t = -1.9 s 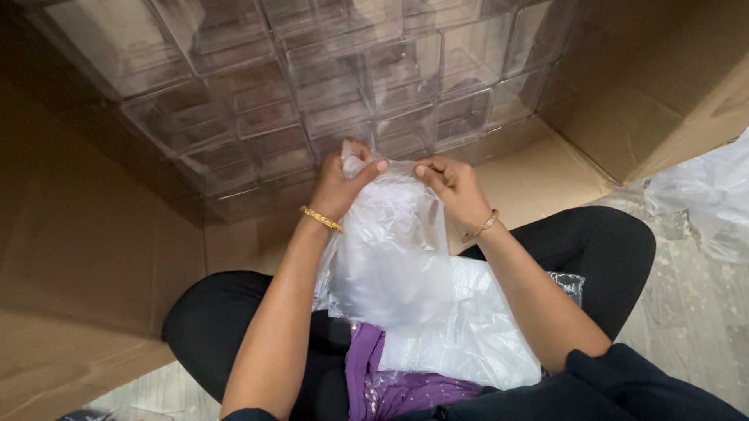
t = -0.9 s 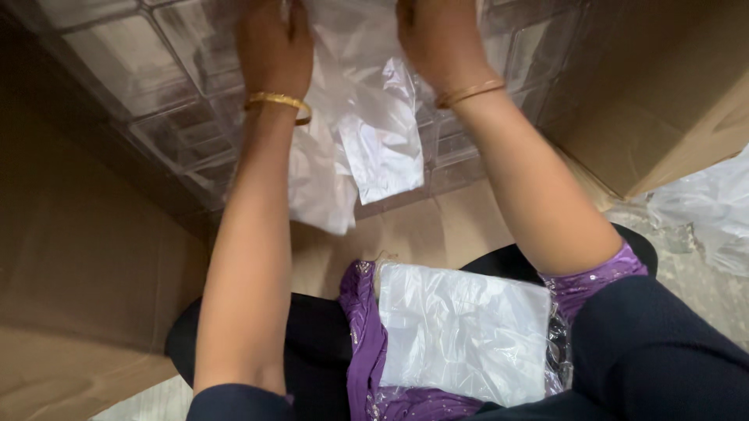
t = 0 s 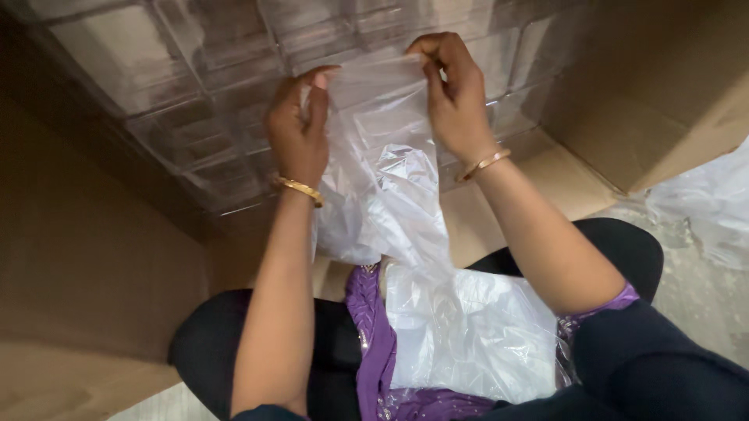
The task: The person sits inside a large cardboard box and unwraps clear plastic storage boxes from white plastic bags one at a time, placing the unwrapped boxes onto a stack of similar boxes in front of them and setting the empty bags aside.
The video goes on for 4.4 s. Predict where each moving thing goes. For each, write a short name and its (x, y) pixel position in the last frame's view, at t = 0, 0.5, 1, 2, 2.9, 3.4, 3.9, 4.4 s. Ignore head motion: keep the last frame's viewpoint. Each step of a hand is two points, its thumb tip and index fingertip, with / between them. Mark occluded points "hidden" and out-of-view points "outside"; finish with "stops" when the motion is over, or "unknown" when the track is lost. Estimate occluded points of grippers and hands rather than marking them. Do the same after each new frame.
bunch of thin white plastic bags: (343, 216) (349, 245) (373, 292) (395, 248) (394, 258) (393, 275) (368, 192) (380, 148)
translucent plastic bag: (392, 164) (377, 188) (414, 243) (666, 217) (679, 228) stops
clear plastic box: (377, 99) (380, 141) (413, 237) (664, 214) (679, 225) stops
translucent plastic bag: hidden hidden hidden hidden (423, 237) (427, 254) (453, 154) (447, 81)
left hand: (322, 81)/(330, 71) (315, 106)/(314, 108) (361, 137)/(363, 138) (371, 148)/(395, 160) (411, 176)/(404, 174) (402, 167)/(403, 189) (409, 60)/(389, 53) outside
right hand: (429, 66)/(418, 56) (441, 137)/(431, 117) (433, 162)/(422, 161) (684, 213)/(673, 208) (436, 193)/(432, 188) (449, 178)/(439, 181) (543, 49)/(539, 49) outside

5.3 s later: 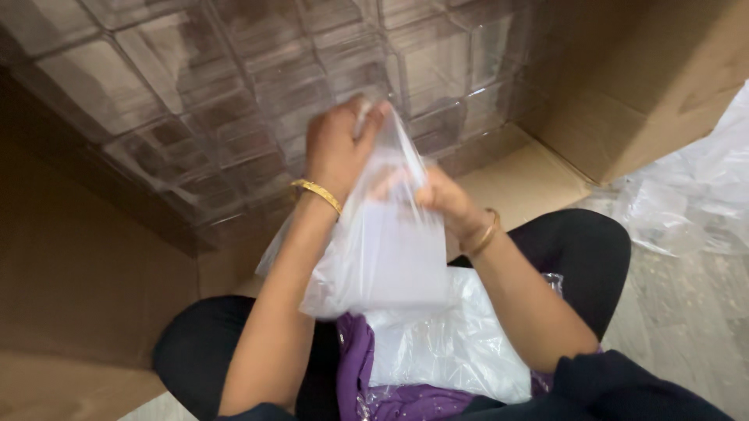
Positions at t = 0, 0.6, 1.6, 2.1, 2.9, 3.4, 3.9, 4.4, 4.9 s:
bunch of thin white plastic bags: (322, 251) (370, 277) (370, 288) (344, 274) (339, 223) (323, 206) (320, 269) (319, 229) (293, 246)
translucent plastic bag: (386, 234) (692, 209) (670, 208) (670, 208) (670, 208) (670, 208) (670, 208) hidden hidden
clear plastic box: (398, 251) (705, 206) hidden hidden hidden hidden hidden hidden hidden
translucent plastic bag: hidden hidden (391, 252) (402, 224) (387, 167) (366, 158) (357, 252) (748, 174) (693, 195)
clear plastic box: hidden hidden hidden hidden (394, 116) (339, 119) (365, 265) outside hidden
left hand: (386, 106)/(369, 114) (379, 183)/(386, 180) (376, 194)/(381, 189) (351, 157)/(344, 167) (342, 107)/(352, 83) (291, 124)/(280, 97) (320, 140)/(317, 132) (302, 137)/(312, 137) (270, 168)/(279, 164)
right hand: (417, 193)/(386, 187) outside/(736, 210) (416, 199)/(412, 195) (467, 136)/(461, 147) (441, 94)/(439, 76) (371, 86)/(364, 83) (369, 195)/(357, 210) outside (567, 140)/(566, 127)

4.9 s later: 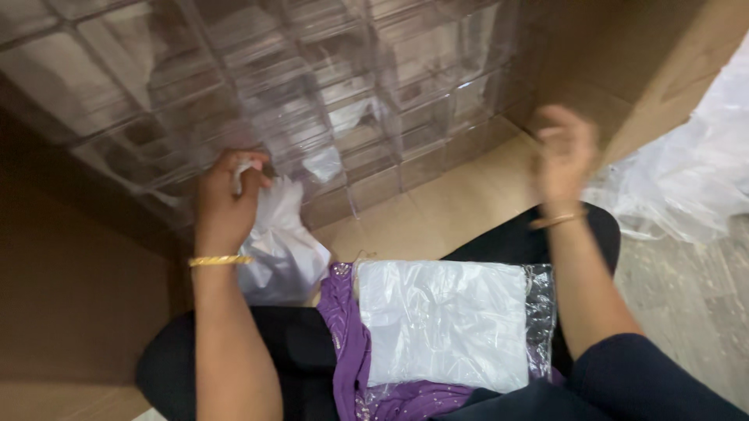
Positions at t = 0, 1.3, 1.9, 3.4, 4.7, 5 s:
bunch of thin white plastic bags: (281, 246) (318, 252) (329, 261) (335, 274) (332, 252) (340, 254)
clear plastic box: hidden (299, 174) (279, 185) (279, 203) (390, 196) (386, 201)
clear plastic lid: hidden (410, 203) (455, 122) (350, 179) hidden hidden
left hand: (253, 165)/(263, 161) (322, 173)/(317, 129) (284, 160)/(330, 131) (310, 150)/(323, 137) (328, 164)/(323, 132) (333, 164)/(354, 161)
right hand: (552, 130)/(551, 117) (394, 153)/(386, 143) (480, 87)/(474, 76) (349, 231)/(347, 127) (388, 208)/(437, 147) (391, 198)/(421, 149)

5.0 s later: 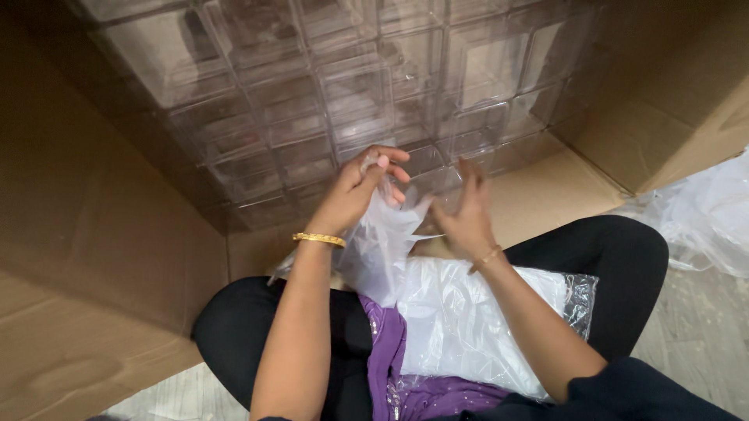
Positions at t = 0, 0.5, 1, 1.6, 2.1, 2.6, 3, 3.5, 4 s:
bunch of thin white plastic bags: (380, 246) (349, 271) (360, 273) (360, 269) (375, 271) (379, 274) (379, 273) (381, 276) (389, 283)
clear plastic box: (439, 196) (429, 198) (482, 180) (504, 170) stops
clear plastic box: hidden hidden (420, 172) (420, 178) (411, 194) (411, 189) (408, 190) (408, 192) (417, 203)
left hand: (385, 159)/(403, 159) (368, 214)/(362, 211) (386, 203)/(380, 197) (378, 191)/(372, 178) (386, 164)/(415, 181) (385, 161)/(396, 159) (387, 161)/(406, 169) (389, 165)/(389, 160) (390, 165)/(402, 167)
right hand: (429, 201)/(464, 156) (425, 213)/(421, 173) (492, 191)/(480, 160) (434, 201)/(415, 163) (430, 191)/(408, 152) (421, 235)/(432, 142) (425, 237)/(431, 147) (419, 240)/(426, 150) (423, 224)/(423, 164)

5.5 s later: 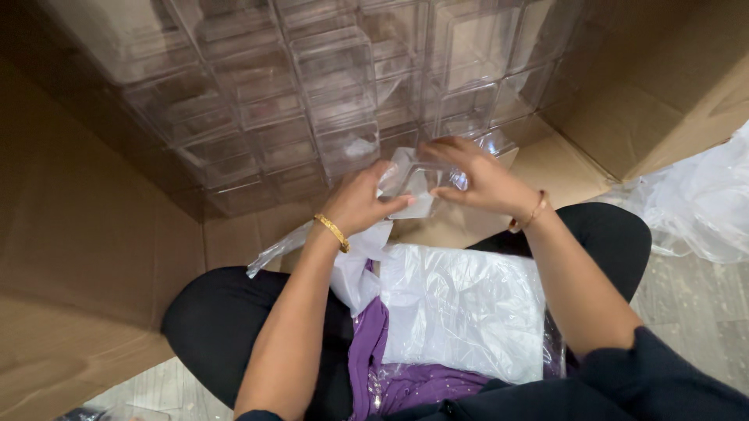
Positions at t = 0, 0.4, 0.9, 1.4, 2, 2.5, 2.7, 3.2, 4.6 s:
bunch of thin white plastic bags: (357, 267) (352, 239) (360, 237) (361, 233) (360, 233) (368, 233) (371, 240) (363, 288) (369, 272)
clear plastic box: (494, 152) (494, 152) (472, 167) (411, 194) (413, 173) (413, 173) (413, 173) hidden (426, 193)
clear plastic box: (412, 185) (404, 159) (402, 151) (402, 151) (402, 151) hidden hidden hidden hidden
translucent plastic bag: hidden hidden hidden hidden hidden (392, 211) (395, 218) (424, 250) (435, 169)
left hand: (409, 203)/(389, 169) (346, 143)/(340, 127) (350, 136)/(359, 134) (343, 132)/(359, 134) (335, 133)/(351, 135) (374, 157)/(362, 159) (384, 165)/(373, 166) (394, 185)/(383, 195) (382, 197)/(383, 150)
right hand: (435, 197)/(421, 144) (425, 169)/(404, 138) (461, 161)/(461, 140) (401, 215)/(410, 168) (378, 207)/(382, 197) (422, 183)/(419, 181) (426, 175)/(414, 170) (484, 183)/(478, 185) (437, 182)/(432, 167)

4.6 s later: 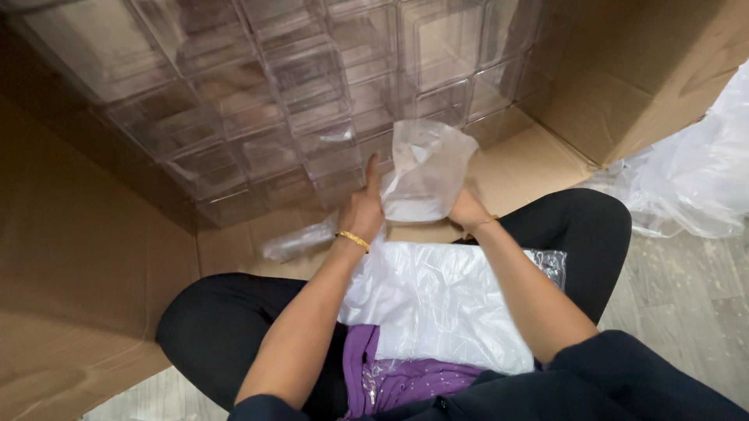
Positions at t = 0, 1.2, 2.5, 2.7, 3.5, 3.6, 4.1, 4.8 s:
bunch of thin white plastic bags: (365, 275) (357, 251) (369, 277) (369, 269) (367, 273) (367, 274) (369, 276) (352, 292)
clear plastic box: hidden hidden (388, 161) (385, 150) (393, 161) (393, 162) (392, 166) (377, 203)
translucent plastic bag: (424, 170) (747, 105) hidden hidden hidden hidden hidden hidden
left hand: (374, 200)/(371, 154) (356, 167)/(354, 144) (364, 162)/(379, 174) (352, 150)/(372, 141) (373, 161)/(384, 141) (376, 165)/(382, 142) (381, 169)/(383, 143) (373, 206)/(348, 206)
right hand: (427, 181)/(421, 168) outside (417, 155)/(413, 113) (410, 200)/(400, 127) (412, 210)/(408, 115) (412, 210)/(408, 116) (411, 217)/(406, 126) (381, 230)/(364, 178)

